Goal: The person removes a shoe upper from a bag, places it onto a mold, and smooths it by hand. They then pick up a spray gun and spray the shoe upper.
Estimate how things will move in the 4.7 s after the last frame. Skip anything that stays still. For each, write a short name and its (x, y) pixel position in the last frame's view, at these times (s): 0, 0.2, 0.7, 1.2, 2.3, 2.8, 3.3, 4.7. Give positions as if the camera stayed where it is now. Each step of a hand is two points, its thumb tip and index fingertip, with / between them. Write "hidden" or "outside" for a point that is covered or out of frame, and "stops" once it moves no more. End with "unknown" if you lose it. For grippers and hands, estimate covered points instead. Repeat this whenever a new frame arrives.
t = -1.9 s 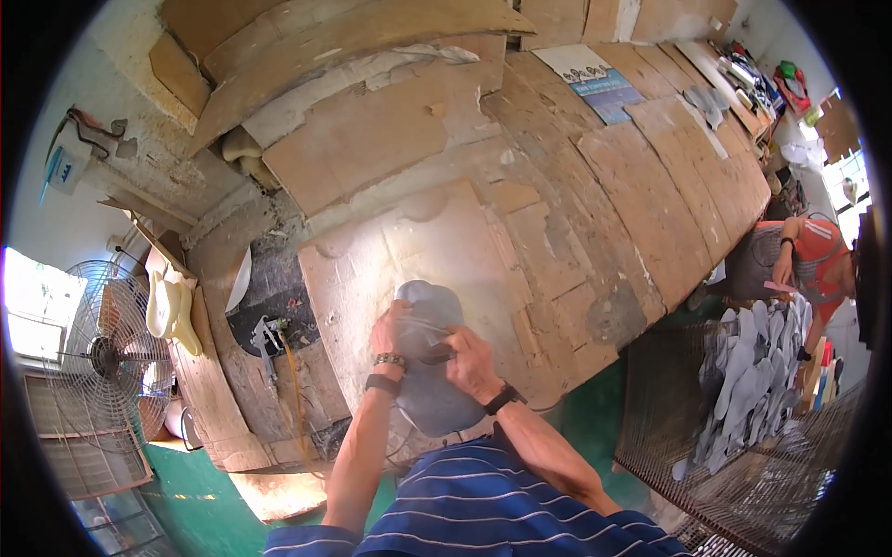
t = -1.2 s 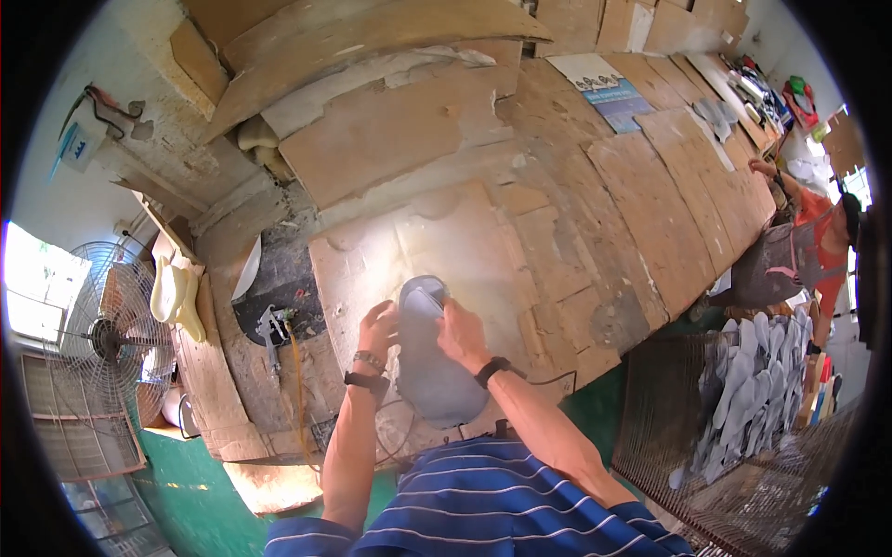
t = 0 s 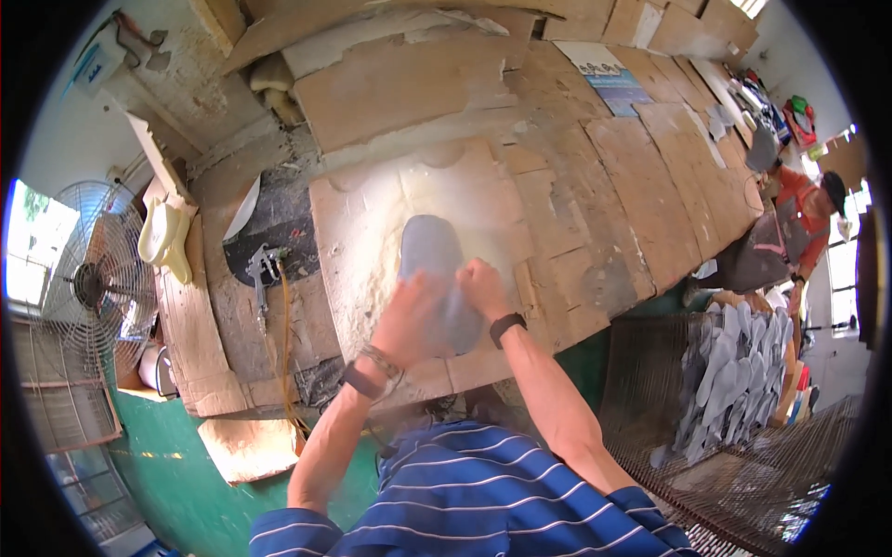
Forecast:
left hand: (440, 337)/(426, 274) (444, 367)/(443, 306) (443, 335)/(450, 300) (457, 341)/(449, 282) (427, 277)/(409, 267) (419, 278)/(399, 277) (380, 314)/(388, 309) (398, 319)/(390, 297)
right hand: (457, 269)/(465, 272) (458, 272)/(468, 277) (470, 266)/(481, 270) (474, 301)/(468, 282) (443, 333)/(435, 309) (430, 334)/(427, 305) (433, 320)/(437, 294) (437, 320)/(450, 290)

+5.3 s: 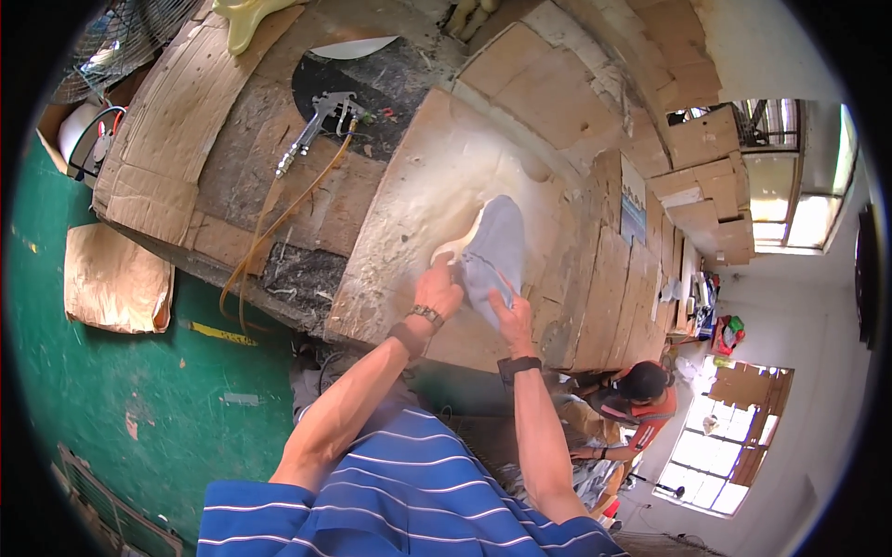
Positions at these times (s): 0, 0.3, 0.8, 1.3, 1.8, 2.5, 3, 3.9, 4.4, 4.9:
left hand: (448, 283)/(450, 253) (447, 282)/(450, 258) (447, 279)/(448, 249) (451, 269)/(447, 250) (447, 270)/(445, 246) (463, 274)/(447, 257) (441, 275)/(434, 258) (456, 306)/(481, 285) (459, 296)/(477, 279) (453, 306)/(476, 276)
right hand: (490, 290)/(496, 273) (487, 292)/(494, 275) (484, 292)/(493, 272) (488, 292)/(492, 273) (489, 292)/(493, 274) (480, 294)/(490, 272) (469, 316)/(480, 290) (484, 329)/(488, 309) (488, 325)/(485, 301) (482, 320)/(488, 297)

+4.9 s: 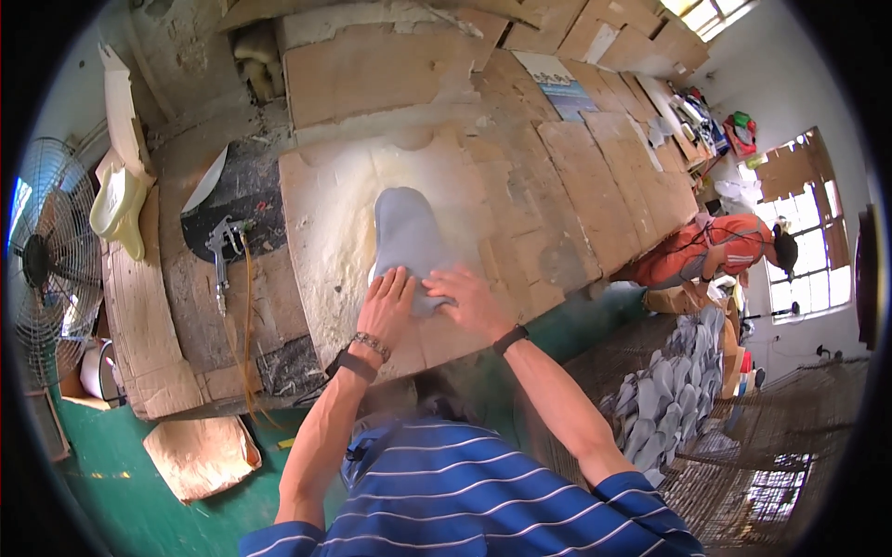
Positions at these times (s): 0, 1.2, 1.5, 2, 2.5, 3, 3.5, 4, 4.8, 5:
gray fabric shoe upper: (410, 246) (408, 247) (407, 239) (416, 241) (424, 262) (424, 262) (424, 262) (429, 255) (411, 241) (413, 240)
metal spray gun with hose: (220, 244) (220, 244) (220, 244) (232, 247) (222, 249) (214, 257) (596, 401) (677, 410) (653, 448) (643, 454)
left hand: (412, 314)/(410, 276) (407, 313)/(410, 272) (405, 317)/(401, 261) (241, 294)/(220, 288) (216, 279)/(215, 298) (208, 345)/(216, 352) (502, 466)/(504, 433) (416, 324)/(429, 269) (416, 298)/(408, 250) (418, 277)/(405, 245)
right hand: (443, 309)/(430, 288) (437, 313)/(428, 292) (421, 324)/(415, 267) (399, 309)/(415, 261) (487, 390)/(494, 379) (453, 397)/(456, 379) (563, 400)/(550, 360) (654, 419)/(671, 397) (623, 475)/(632, 435) (612, 483)/(620, 441)

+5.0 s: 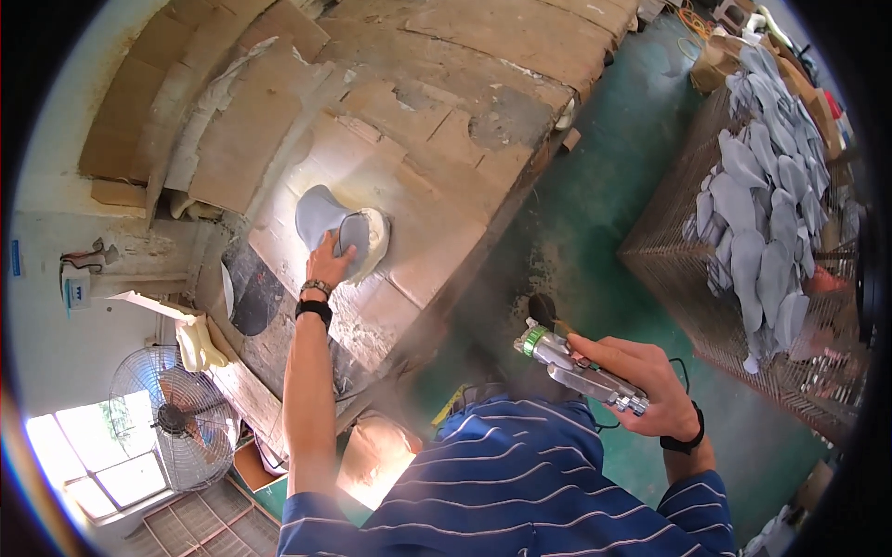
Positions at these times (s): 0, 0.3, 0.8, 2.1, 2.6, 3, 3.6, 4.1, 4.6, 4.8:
metal spray gun with hose: (577, 368) (563, 425) (585, 458) outside (202, 530) (191, 528) outside outside outside outside
left hand: (354, 249)/(336, 232) (356, 256)/(331, 229) (350, 274)/(339, 224) (363, 357)/(334, 345) (444, 427)/(443, 425) (429, 412)/(428, 407) (439, 431)/(438, 425) (434, 419)/(436, 418) (391, 394)/(389, 388) (336, 377)/(340, 369)
right hand: (611, 402)/(576, 336) (600, 417)/(571, 354) (606, 434)/(586, 372) (608, 495)/(582, 407) (506, 498)/(446, 427) (407, 529)/(314, 469) outside/(313, 551) outside outside/(472, 526) (564, 524)/(514, 486)

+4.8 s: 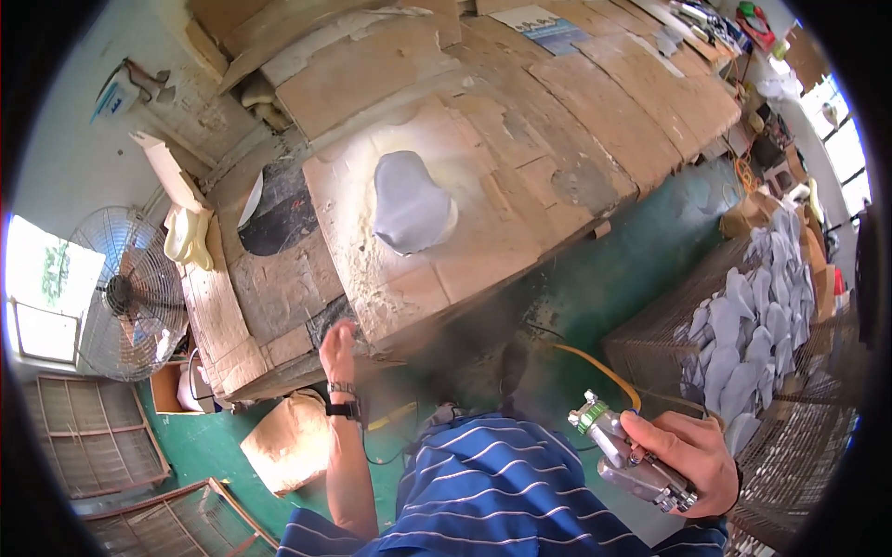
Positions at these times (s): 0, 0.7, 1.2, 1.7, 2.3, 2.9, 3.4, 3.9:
metal spray gun with hose: (630, 455) (689, 382) (641, 405) (648, 487) (600, 441) (541, 357) (487, 359) (452, 355)
left hand: (344, 328)/(348, 322) (414, 221)/(404, 215) (414, 266)/(406, 255) (437, 192)/(436, 172) (375, 325)/(373, 316) (389, 396)/(389, 396) (410, 406)/(410, 410) (407, 410)/(411, 415)
right hand: (630, 475)/(629, 412) (691, 407)/(693, 340) (637, 450)/(634, 332) (592, 463)/(607, 409) (612, 497)/(606, 393) (580, 393)/(545, 336) (547, 405)/(510, 348) (517, 383)/(484, 348)

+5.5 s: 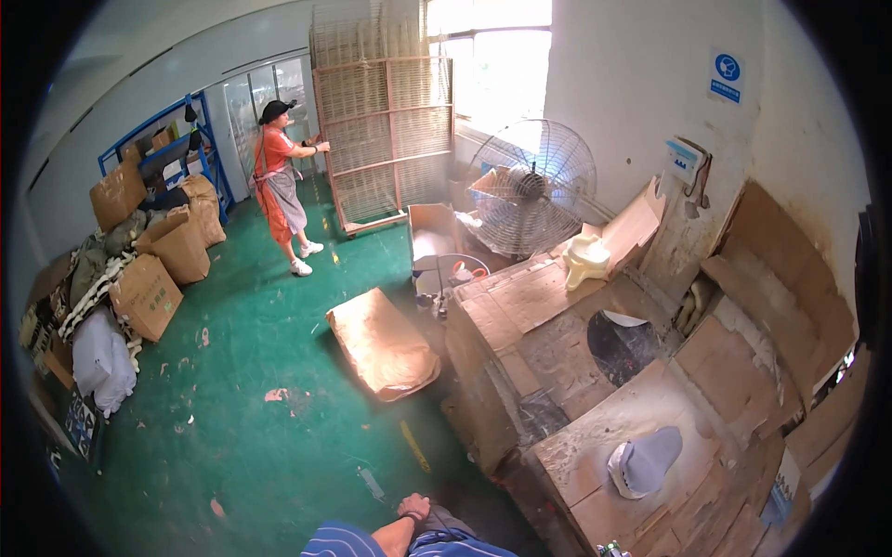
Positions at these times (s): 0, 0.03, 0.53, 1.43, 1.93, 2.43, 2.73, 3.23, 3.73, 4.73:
metal spray gun with hose: (610, 550) (610, 549) (605, 540) hidden hidden (588, 532) (591, 535) (589, 534) (585, 532) (577, 530)
right hand: outside outside outside/(617, 550) outside/(608, 546) outside/(605, 545) outside/(602, 544) outside/(604, 543) outside/(602, 545) outside/(600, 544) outside/(591, 545)

